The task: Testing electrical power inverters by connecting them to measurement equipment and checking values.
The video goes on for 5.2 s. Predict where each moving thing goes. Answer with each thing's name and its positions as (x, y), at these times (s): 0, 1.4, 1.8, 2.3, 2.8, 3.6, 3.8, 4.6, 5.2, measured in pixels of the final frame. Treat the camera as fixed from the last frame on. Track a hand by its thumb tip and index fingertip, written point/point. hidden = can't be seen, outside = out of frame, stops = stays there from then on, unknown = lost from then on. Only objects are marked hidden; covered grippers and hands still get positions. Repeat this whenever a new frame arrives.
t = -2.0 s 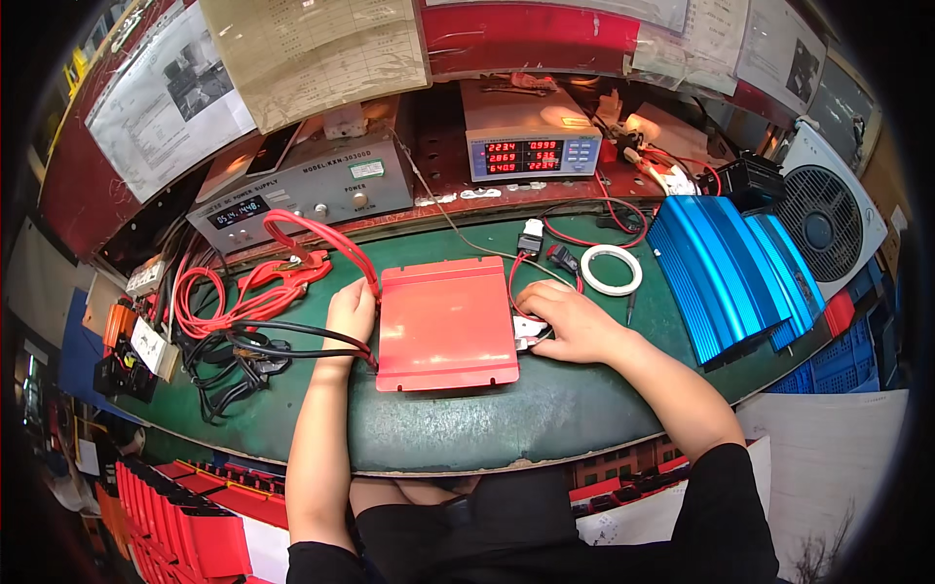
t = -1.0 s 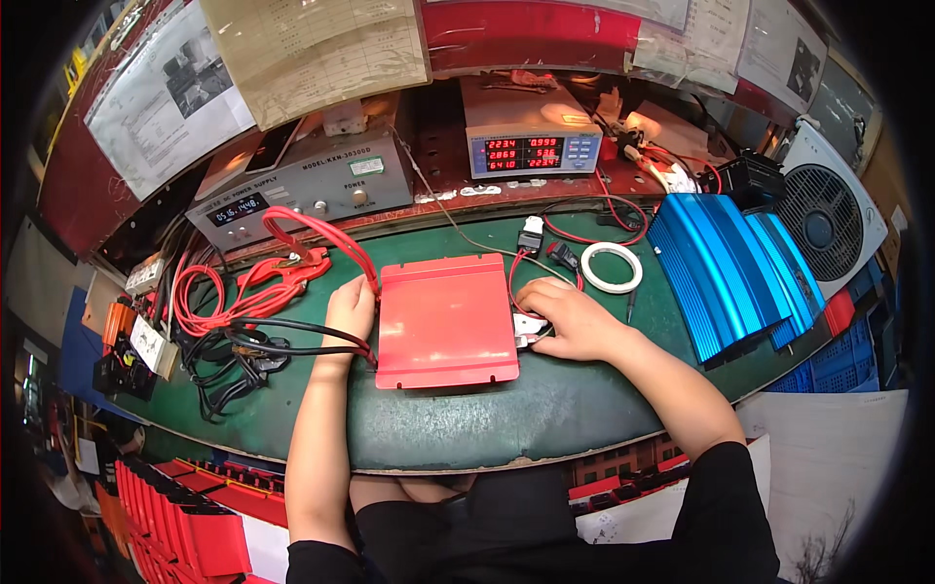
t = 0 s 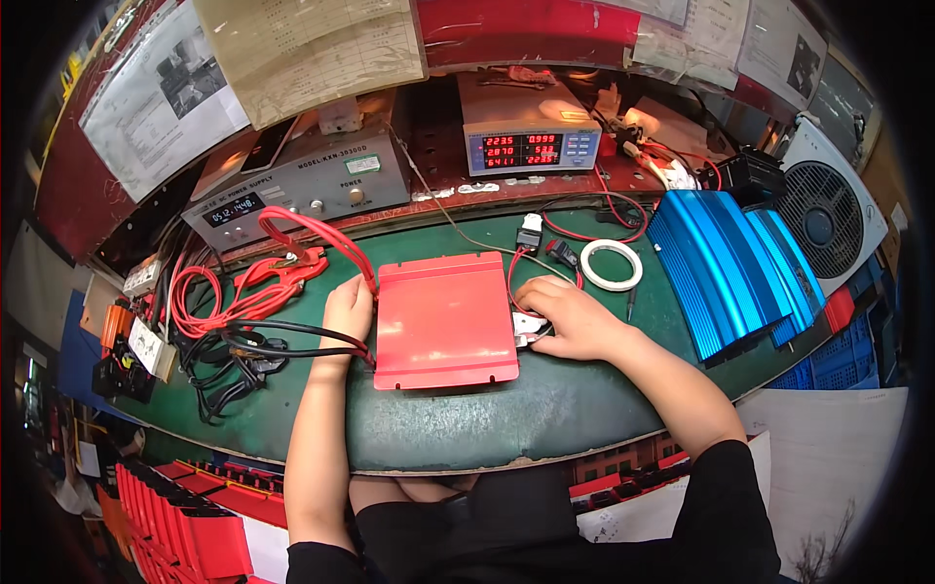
left hand: (370, 272)/(373, 291) (365, 277)/(372, 290) (368, 273)/(369, 290) (369, 272)/(371, 292) (366, 286)/(372, 289) (361, 291)/(372, 295) (362, 286)/(370, 295) (372, 297)/(366, 293) (381, 306)/(371, 302)
right hand: (531, 341)/(526, 309) (533, 342)/(524, 309) (534, 345)/(521, 308) (535, 343)/(522, 307) (531, 341)/(523, 308) (533, 340)/(520, 307) (537, 338)/(521, 306) (585, 244)/(596, 249) (565, 266)/(569, 241)

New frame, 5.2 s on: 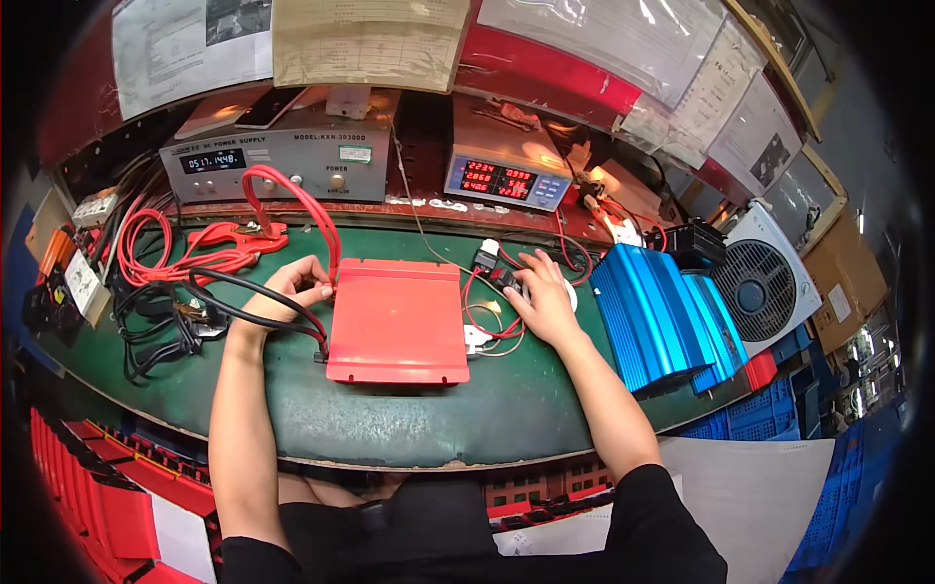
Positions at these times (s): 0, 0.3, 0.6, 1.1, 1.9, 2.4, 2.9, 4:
black inline switch with red button and wires: (505, 277) (528, 272) (531, 286) (526, 282) (522, 282) (525, 285) (523, 283) (516, 284)
left hand: (331, 294)/(321, 288) (328, 291)/(323, 288) (311, 265)/(315, 271) (302, 265)/(305, 273) (309, 270)/(308, 277) stops
right hand: (509, 292)/(517, 270) (526, 282)/(524, 259) (532, 270)/(527, 281) (524, 261)/(511, 253) (522, 264)/(506, 264) (525, 266)/(509, 265) (523, 265)/(508, 267) (515, 267)/(501, 269)

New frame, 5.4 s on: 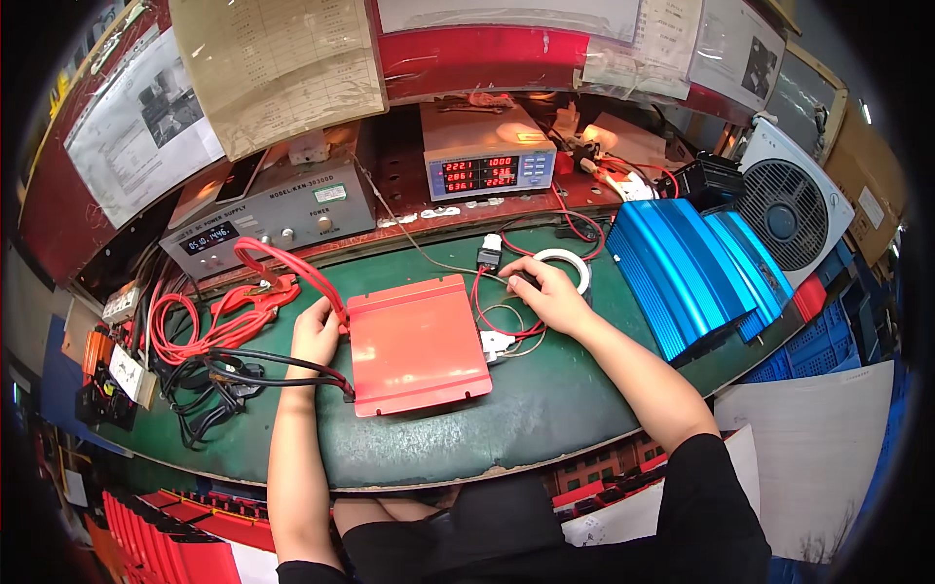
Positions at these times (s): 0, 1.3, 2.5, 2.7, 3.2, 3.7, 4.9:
black inline switch with red button and wires: (527, 279) hidden (526, 282) (526, 282) (520, 291) (515, 297) hidden

